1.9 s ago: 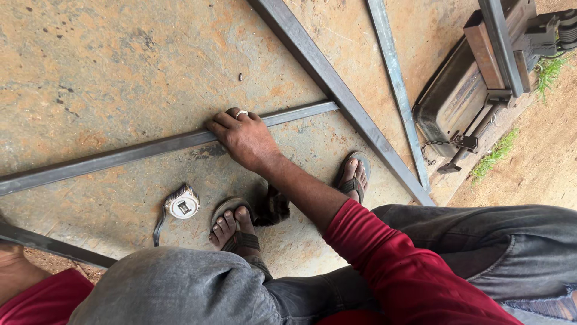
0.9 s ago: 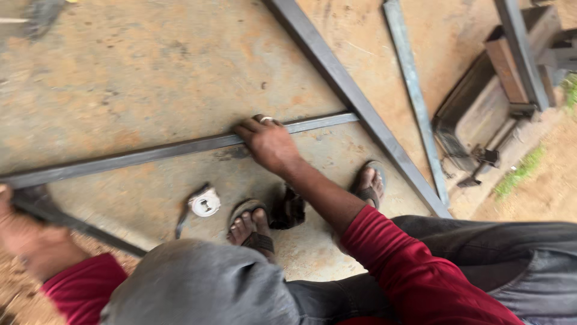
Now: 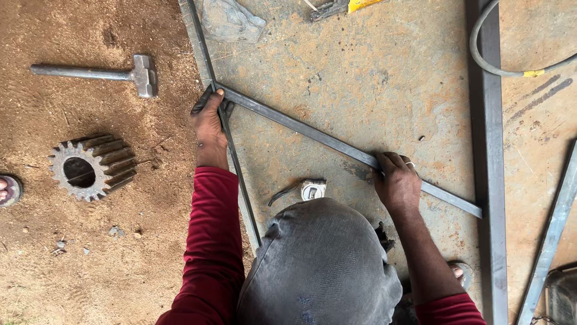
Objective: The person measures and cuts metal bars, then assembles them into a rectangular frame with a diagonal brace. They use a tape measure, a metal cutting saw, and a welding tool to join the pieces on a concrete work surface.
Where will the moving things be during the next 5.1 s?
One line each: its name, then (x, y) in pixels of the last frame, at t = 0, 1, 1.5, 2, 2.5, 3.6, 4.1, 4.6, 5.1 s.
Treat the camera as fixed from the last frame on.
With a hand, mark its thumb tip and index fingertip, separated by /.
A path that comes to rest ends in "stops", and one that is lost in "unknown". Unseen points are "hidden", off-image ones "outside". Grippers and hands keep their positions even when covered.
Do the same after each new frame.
yellow welding electrode holder: (359, 5) (359, 5) (359, 5) (359, 5) outside (360, 74) (272, 100) (256, 97) (254, 102)
thin square steel bar: (347, 150) (346, 149) (348, 149) (341, 143) (327, 137) (330, 137) (262, 104) (378, 161) (374, 156)
right hand: (373, 169)/(379, 153) (371, 169)/(378, 152) (373, 170)/(379, 154) (372, 158)/(386, 138) (370, 17)/outside (363, 104)/(360, 75) (266, 112)/(277, 101) (246, 99)/(253, 100) (247, 98)/(254, 102)

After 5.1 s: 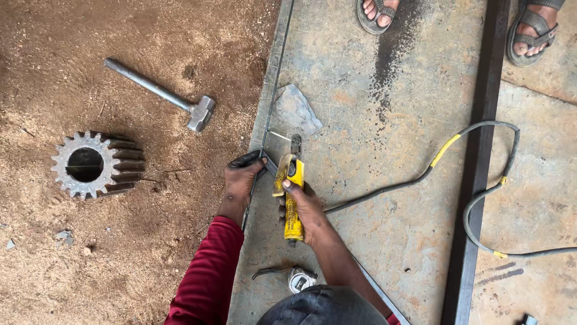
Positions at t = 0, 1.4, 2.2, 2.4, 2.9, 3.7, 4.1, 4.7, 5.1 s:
yellow welding electrode holder: (293, 188) (306, 188) (478, 280) outside (529, 296) (485, 282) (483, 280) (480, 279) (475, 277)
thin square steel bar: (368, 275) (279, 178) (339, 253) (340, 254) (340, 254) (344, 259) stops
right hand: (287, 182)/(285, 183) (306, 177)/(296, 190) (507, 296)/(461, 265) outside outside/(559, 296) (440, 319)/(506, 272) (439, 316)/(503, 270) (436, 314)/(500, 268) (432, 313)/(495, 264)

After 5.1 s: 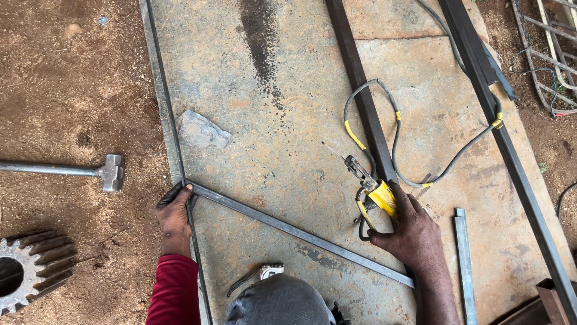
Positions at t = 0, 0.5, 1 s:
yellow welding electrode holder: (380, 194) (385, 196) (404, 188)
right hand: (368, 238)/(392, 178) (374, 224)/(395, 194) (406, 192)/(416, 179)

